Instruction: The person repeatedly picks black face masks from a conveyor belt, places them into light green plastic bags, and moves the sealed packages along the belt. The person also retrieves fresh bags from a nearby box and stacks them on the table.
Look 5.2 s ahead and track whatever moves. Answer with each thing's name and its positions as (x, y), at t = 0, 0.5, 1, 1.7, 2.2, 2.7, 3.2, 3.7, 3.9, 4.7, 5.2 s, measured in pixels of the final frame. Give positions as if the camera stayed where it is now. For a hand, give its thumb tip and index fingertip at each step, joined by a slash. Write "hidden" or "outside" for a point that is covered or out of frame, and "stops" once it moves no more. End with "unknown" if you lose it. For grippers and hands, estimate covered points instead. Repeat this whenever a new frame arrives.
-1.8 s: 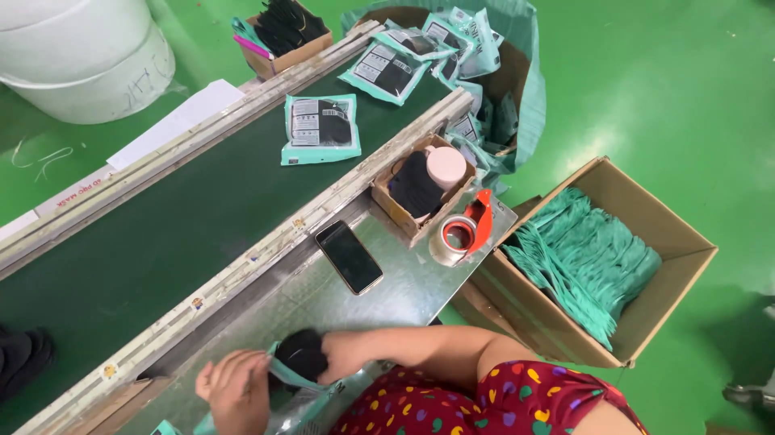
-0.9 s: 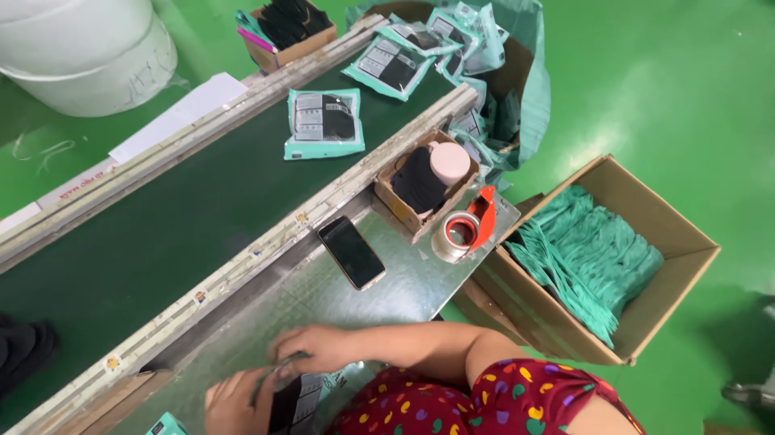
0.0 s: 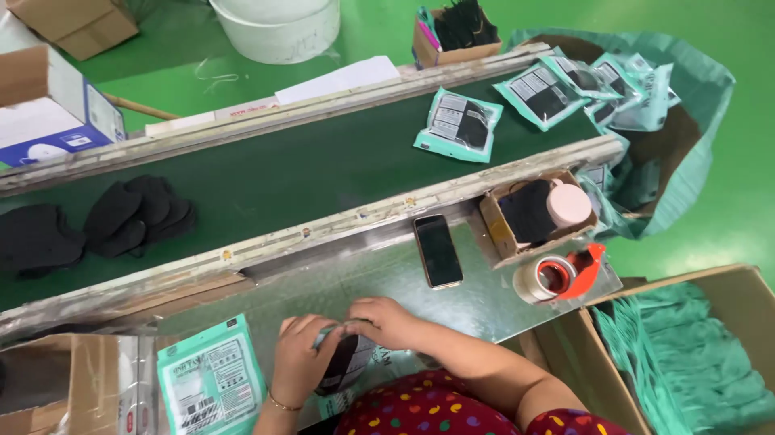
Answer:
first green mask bag: (344, 360) (344, 327) (354, 333) (348, 329) (326, 320) (348, 331) (498, 112) stops
first stack of black masks: (339, 360) (338, 323) (349, 335) (341, 334) (328, 320) (337, 337) (512, 107) stops
second stack of black masks: (139, 215) (139, 215) (139, 215) (139, 215) (139, 215) (139, 215) (139, 215) (237, 174) (288, 217) (339, 314) (322, 322)
left hand: (338, 330)/(332, 325) (330, 316)/(324, 313) (338, 321)/(331, 318) (320, 316)/(317, 315) (308, 314)/(308, 312) (314, 326)/(314, 317) (193, 244)/(132, 230) (262, 192)/(257, 172) (304, 232)/(312, 224) (350, 323)/(315, 282) (338, 341)/(324, 298)
right hand: (351, 329)/(351, 323) (497, 202)/(505, 192) (377, 312)/(380, 308) (372, 314)/(383, 307) (653, 154)/(712, 145) (380, 305)/(379, 306) (369, 303)/(365, 282) (369, 311)/(363, 298) (375, 289)/(390, 251) (369, 344)/(358, 300) (355, 330)/(344, 292)

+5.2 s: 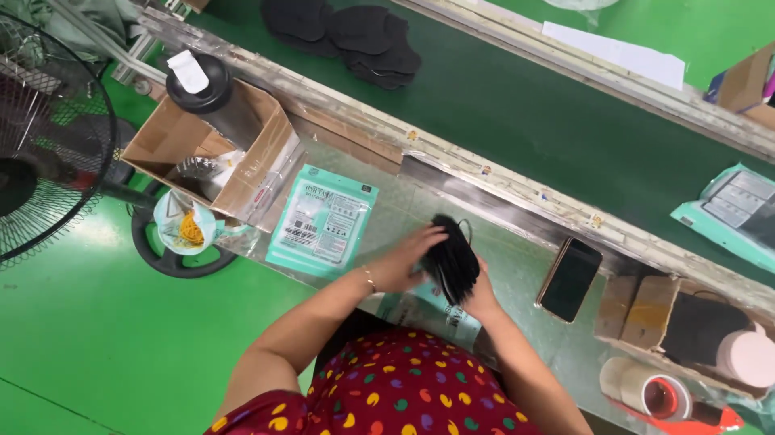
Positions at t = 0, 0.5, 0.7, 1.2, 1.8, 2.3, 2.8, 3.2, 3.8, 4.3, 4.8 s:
second green mask bag: (322, 221) (322, 221) (322, 221) (346, 225) (386, 228) (429, 232) (450, 306) (438, 297) (446, 300) (435, 280) (575, 207)
second stack of black masks: (451, 259) (457, 256) (456, 278) (474, 262) (465, 277) (483, 243) (440, 271) (438, 279) (433, 292) (424, 276) (561, 202)
left hand: (423, 277)/(445, 237) (425, 275)/(437, 205) (427, 270)/(445, 243) (344, 197)/(335, 190) (350, 191)/(351, 181) (402, 264)/(415, 262) (421, 247)/(424, 243) (421, 244)/(419, 242) (430, 260)/(432, 252) (412, 246)/(412, 237) (398, 190)/(392, 155)
right hand: (440, 280)/(459, 246) (452, 276)/(461, 246) (452, 280)/(467, 252) (461, 276)/(468, 262) (464, 286)/(471, 263) (453, 255)/(462, 238) (421, 292)/(437, 298) (413, 294)/(410, 285) (435, 271)/(441, 265) (437, 276)/(448, 273) (559, 258)/(554, 252)

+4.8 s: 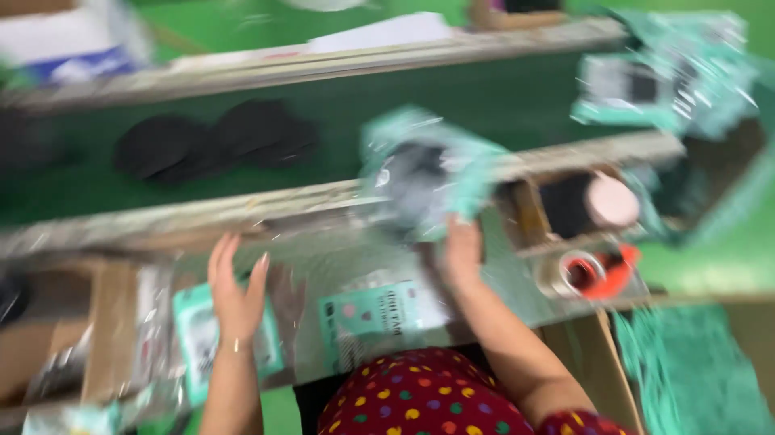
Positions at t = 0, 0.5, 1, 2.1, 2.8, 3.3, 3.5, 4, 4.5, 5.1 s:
second green mask bag: (426, 172) (523, 91) stops
third green mask bag: (212, 338) (212, 338) (212, 338) (209, 336) (259, 289) (353, 288) (362, 311) (392, 321) (391, 322) (352, 321)
second stack of black masks: (414, 175) (516, 96) stops
third stack of black masks: (264, 133) (271, 135) (373, 243) (353, 270) (365, 251) (377, 263) (373, 279) (376, 299) (379, 324) (346, 321)
left hand: (263, 262)/(236, 237) (314, 173)/(277, 129) (349, 257)/(373, 235) (230, 292)/(215, 290) (324, 305)/(334, 293) (313, 263)/(289, 243) (313, 264)/(306, 266) (354, 272)/(347, 272) (330, 291)/(331, 282) (335, 296)/(331, 287)
right hand: (438, 221)/(434, 218) (376, 289)/(374, 282) (395, 254)/(404, 220) (365, 282)/(355, 268) (364, 270)/(367, 251) (345, 291)/(338, 268) (350, 302)/(350, 288) (354, 321)/(356, 314) (350, 301)/(348, 276) (351, 300)/(352, 291)

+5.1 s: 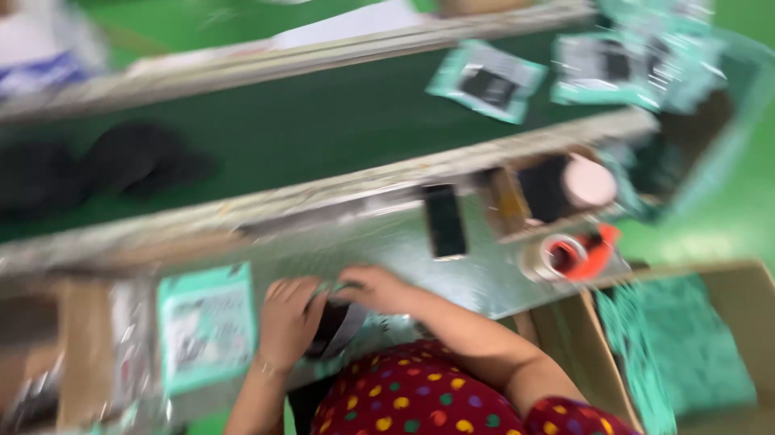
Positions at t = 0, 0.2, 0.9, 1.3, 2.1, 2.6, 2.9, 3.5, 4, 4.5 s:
third green mask bag: (332, 324) (287, 329) (355, 117) stops
fourth green mask bag: (207, 326) (207, 326) (207, 326) (207, 326) (207, 326) (185, 321) (249, 288) (278, 329) (309, 318) (335, 313)
third stack of black masks: (327, 324) (277, 335) (359, 124) stops
fourth stack of black masks: (145, 157) (145, 157) (193, 141) (353, 253) (364, 269) (354, 268) (363, 239) (331, 276) (325, 305) (336, 315)
left hand: (322, 294)/(317, 286) (316, 283)/(313, 279) (195, 163)/(195, 161) (339, 281)/(321, 241) (268, 287)/(268, 276) (247, 290)/(247, 283) (311, 307)/(319, 295) (291, 279)/(289, 277) (309, 263)/(309, 263) (335, 279)/(330, 278)
right hand: (340, 297)/(341, 288) (351, 292)/(362, 284) (390, 254)/(386, 247) (362, 275)/(357, 231) (365, 291)/(356, 273) (362, 293)/(354, 275) (353, 271)/(352, 257) (345, 301)/(333, 282) (354, 294)/(351, 285) (365, 286)/(362, 283)

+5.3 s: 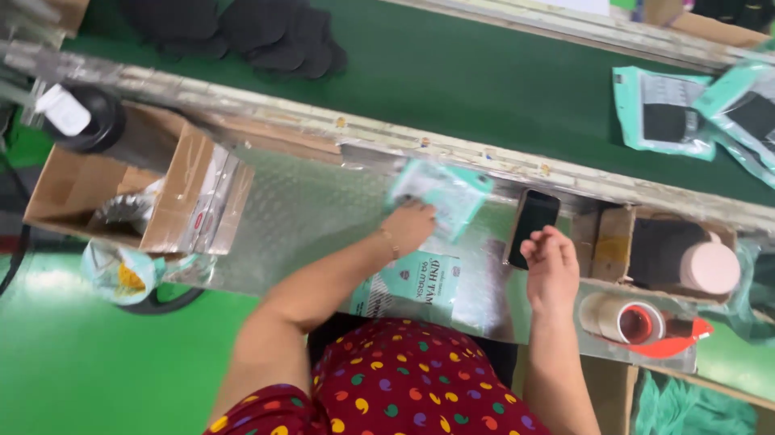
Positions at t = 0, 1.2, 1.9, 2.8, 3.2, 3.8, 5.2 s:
fifth green mask bag: (441, 197) (295, 200) (295, 200) (295, 200) (296, 203) (296, 213) (370, 277)
fifth stack of black masks: (283, 36) (292, 29) (420, 229) (422, 261) (430, 250) (438, 248) (383, 267)
left hand: (423, 229)/(425, 225) (308, 56)/(300, 37) (404, 248)/(401, 192) (401, 253)/(424, 223) (312, 172)/(298, 161) (324, 184)/(321, 172) (399, 219)/(391, 220)
right hand: (558, 238)/(552, 231) (432, 241)/(433, 236) (428, 256)/(447, 214) (422, 253)/(433, 226) (425, 256)/(427, 230) (436, 260)/(435, 241) (419, 270)/(415, 266)

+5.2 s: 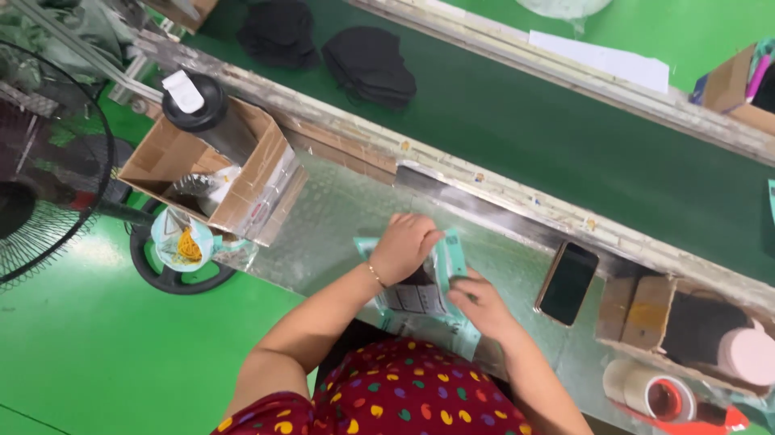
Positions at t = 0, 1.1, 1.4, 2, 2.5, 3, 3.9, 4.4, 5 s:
fifth green mask bag: (414, 278) (719, 195) outside outside outside outside hidden hidden hidden
fifth stack of black masks: (415, 278) (750, 193) (772, 190) outside outside hidden hidden hidden hidden
bundle of empty green bags: hidden hidden hidden outside outside outside outside (550, 246) (480, 300)
left hand: (441, 232)/(433, 232) (454, 251)/(456, 226) (483, 289)/(490, 266) (481, 277)/(487, 251) (475, 281)/(481, 255) (479, 278)/(486, 253) (501, 280)/(510, 261) (452, 231)/(457, 238) (409, 227)/(455, 261)
right hand: (451, 287)/(447, 282) (668, 265)/(663, 251) (751, 397)/(742, 389) outside outside outside outside (592, 281)/(609, 258) (540, 300)/(523, 300)

